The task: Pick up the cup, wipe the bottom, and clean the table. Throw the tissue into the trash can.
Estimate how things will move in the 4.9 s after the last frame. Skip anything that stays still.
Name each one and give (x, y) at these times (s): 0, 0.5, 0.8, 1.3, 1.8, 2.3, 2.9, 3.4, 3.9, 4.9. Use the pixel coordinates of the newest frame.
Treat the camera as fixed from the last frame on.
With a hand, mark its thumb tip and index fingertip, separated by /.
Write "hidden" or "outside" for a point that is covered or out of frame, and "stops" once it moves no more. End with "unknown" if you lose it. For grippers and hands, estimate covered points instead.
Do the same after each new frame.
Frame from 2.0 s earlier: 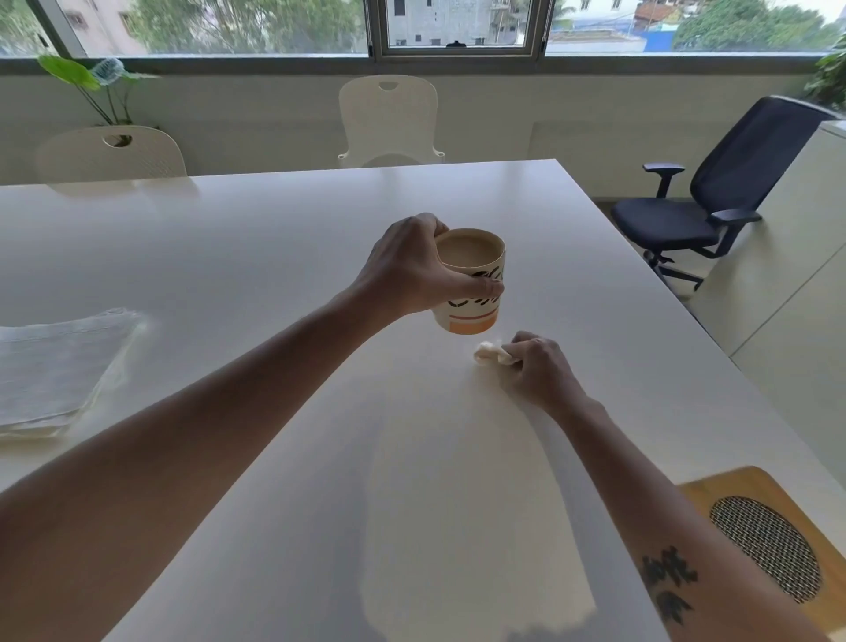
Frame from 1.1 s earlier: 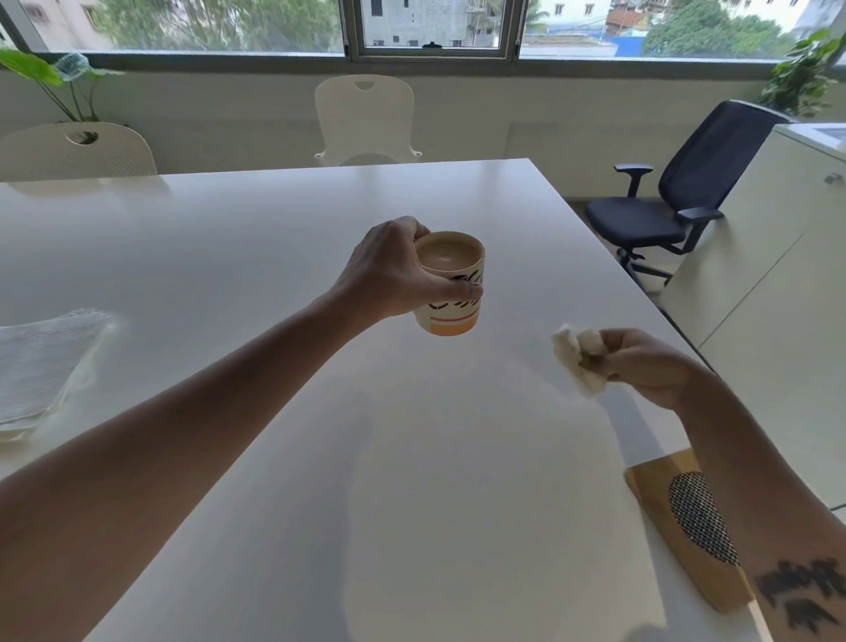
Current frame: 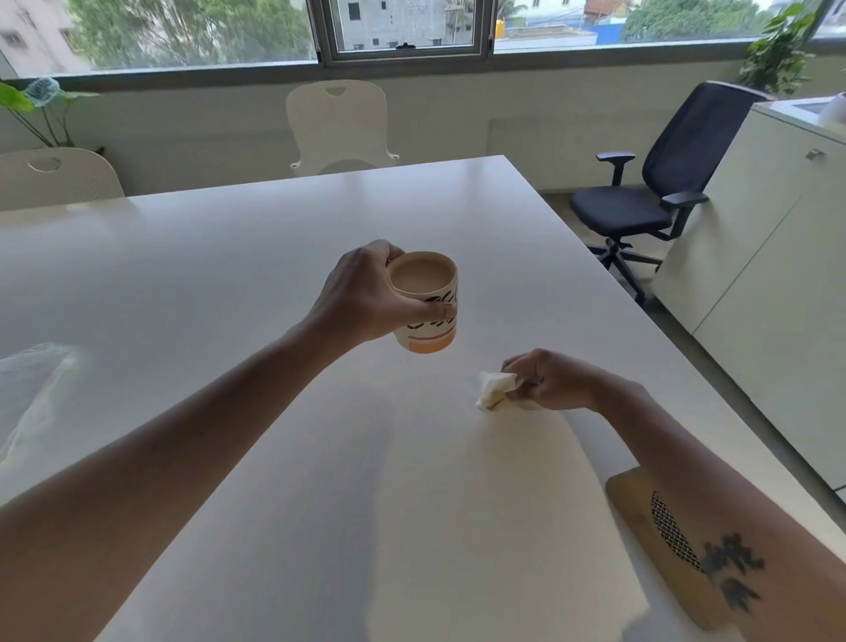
cream coffee mug with orange base: (424, 302) (442, 313) (462, 325) (483, 335) stops
crumpled white tissue: (496, 389) (590, 443) (653, 434) (676, 443) (679, 452) (665, 454) (744, 496) outside outside hidden
left hand: (454, 311)/(408, 270) (471, 323)/(431, 282) (491, 335)/(450, 294) (510, 347)/(470, 307) (512, 354)/(472, 310) (517, 351)/(479, 297) (720, 510)/(721, 485) outside outside (790, 620)/(646, 463)
right hand: (514, 397)/(503, 396) (599, 443)/(580, 436) (666, 439)/(645, 427) (692, 447)/(670, 424) (694, 456)/(677, 433) (686, 460)/(659, 433) (773, 508)/(739, 468) outside outside (816, 622)/(760, 457)

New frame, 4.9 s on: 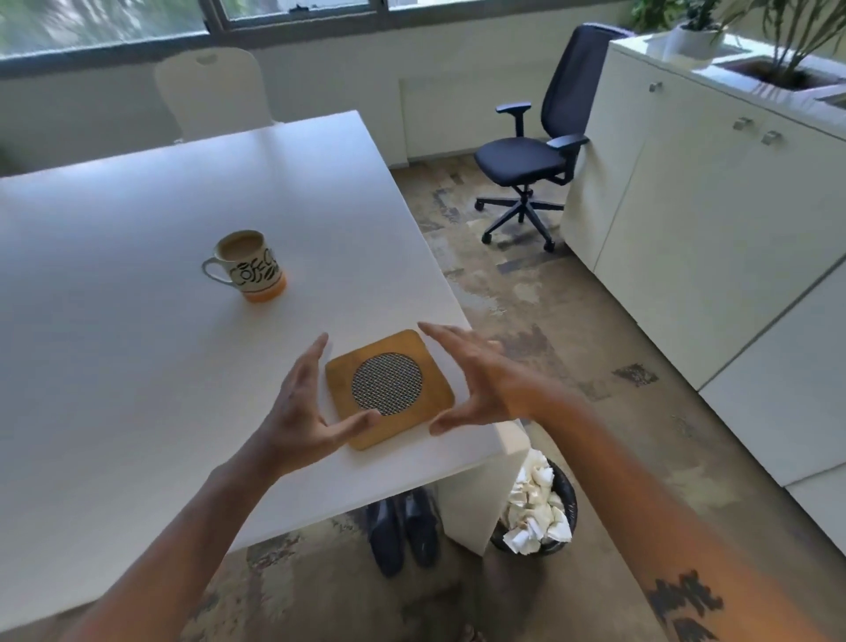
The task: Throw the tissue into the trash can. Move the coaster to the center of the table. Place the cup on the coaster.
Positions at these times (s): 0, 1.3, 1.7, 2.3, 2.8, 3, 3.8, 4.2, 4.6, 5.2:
cream coffee mug with orange base: (251, 266) (251, 266) (251, 266) (251, 266) (251, 266) (251, 266) (251, 266) (253, 262) (253, 263) (178, 234)
square wooden coaster with mesh center: (387, 385) (216, 380) (33, 409) (48, 421) (65, 420) (58, 421) (65, 426) stops
left hand: (380, 421)/(327, 336) (148, 457)/(114, 332) outside outside outside outside (174, 278)/(180, 262) (204, 275)/(220, 276) (209, 272)/(217, 279) (127, 245)/(138, 250)
right hand: (430, 429)/(421, 322) (206, 437)/(226, 310) outside/(41, 340) outside/(58, 360) (20, 476)/(79, 355) (20, 466)/(76, 348) (234, 284)/(280, 225) (230, 283)/(253, 240) (235, 281)/(250, 242) (146, 251)/(175, 208)

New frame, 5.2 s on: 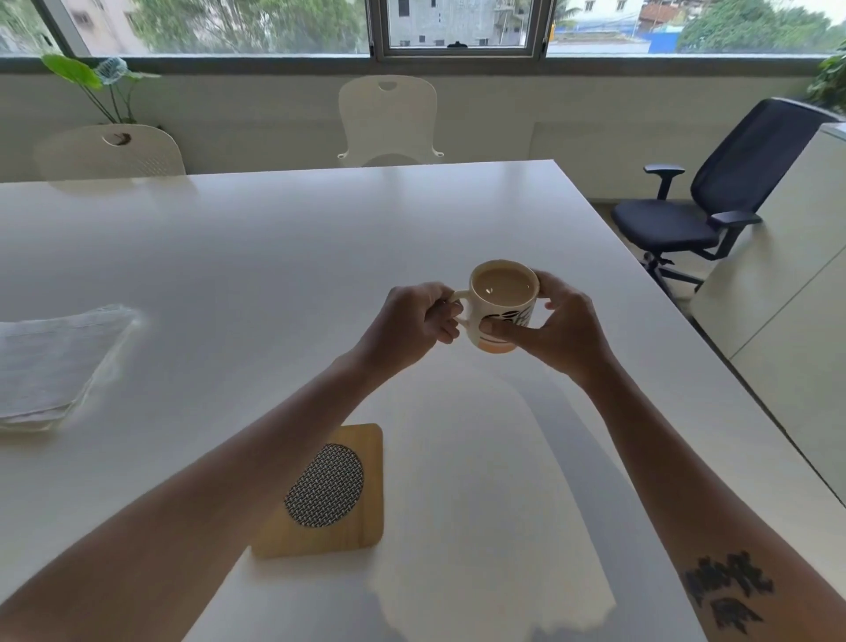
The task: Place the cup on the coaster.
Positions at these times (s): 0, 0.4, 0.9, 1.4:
cream coffee mug with orange base: (500, 304) (420, 317) (324, 392) (303, 445)
left hand: (442, 306)/(447, 312) (355, 319)/(361, 325) (265, 397)/(272, 402) (245, 448)/(256, 451)
right hand: (484, 324)/(506, 276) (396, 340)/(426, 283) (296, 428)/(338, 359) (265, 488)/(313, 411)

